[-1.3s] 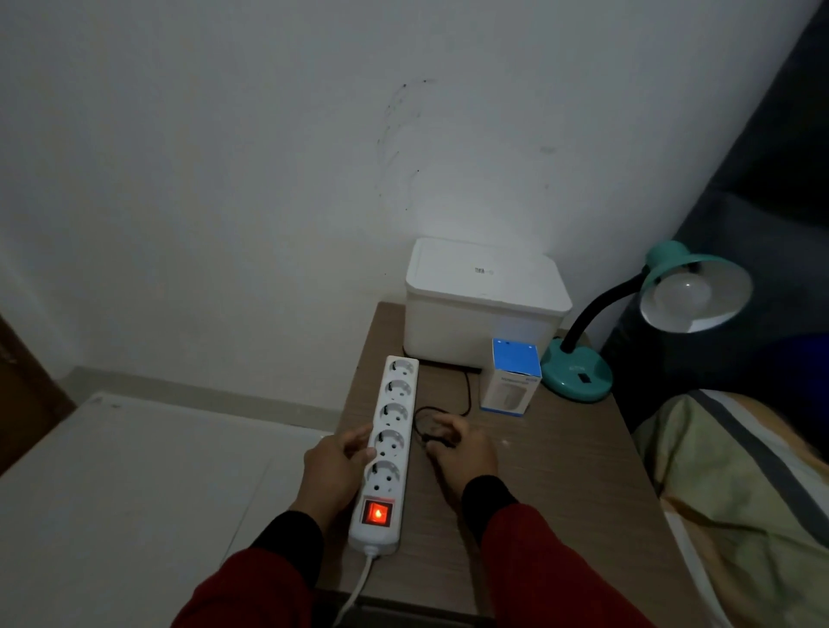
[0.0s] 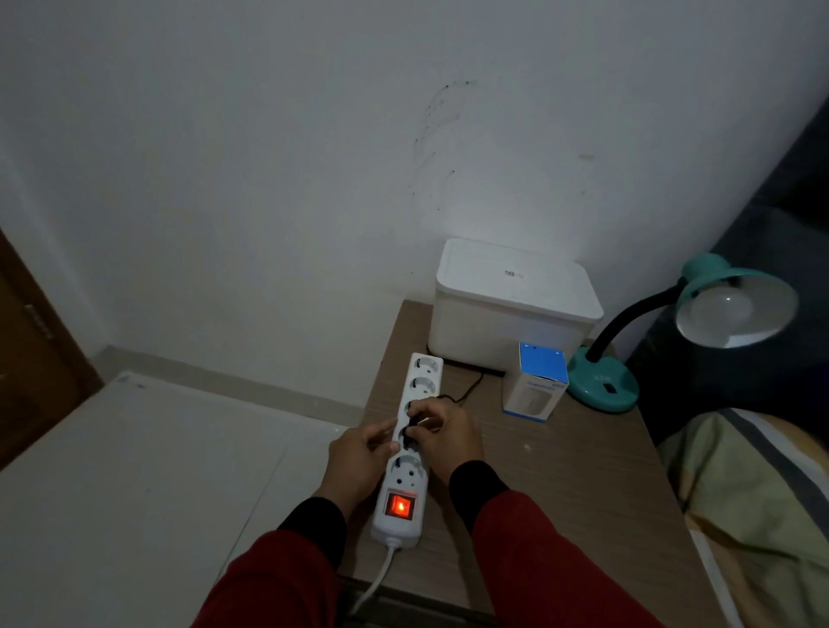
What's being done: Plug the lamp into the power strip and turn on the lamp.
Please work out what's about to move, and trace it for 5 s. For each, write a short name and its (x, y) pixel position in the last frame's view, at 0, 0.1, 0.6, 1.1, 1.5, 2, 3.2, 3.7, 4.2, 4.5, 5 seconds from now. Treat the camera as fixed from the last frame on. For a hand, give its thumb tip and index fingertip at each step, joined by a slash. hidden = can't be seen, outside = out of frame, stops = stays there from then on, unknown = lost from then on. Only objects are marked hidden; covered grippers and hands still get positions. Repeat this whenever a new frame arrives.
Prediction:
left hand: (397, 442)/(395, 415) (397, 442)/(395, 415) (397, 443)/(396, 415) (405, 437)/(392, 428) (438, 392)/(416, 379) (581, 383)/(563, 376) (596, 439)/(581, 416) (597, 442)/(580, 420) (598, 441)/(582, 417) stops
right hand: (413, 431)/(407, 418) (414, 433)/(410, 419) (411, 434)/(411, 421) (446, 441)/(436, 397) (524, 434)/(546, 419) (648, 409)/(658, 399) (612, 415)/(609, 390) (611, 423)/(616, 404) (611, 423)/(616, 403) (612, 423)/(616, 404) (605, 417)/(608, 391)

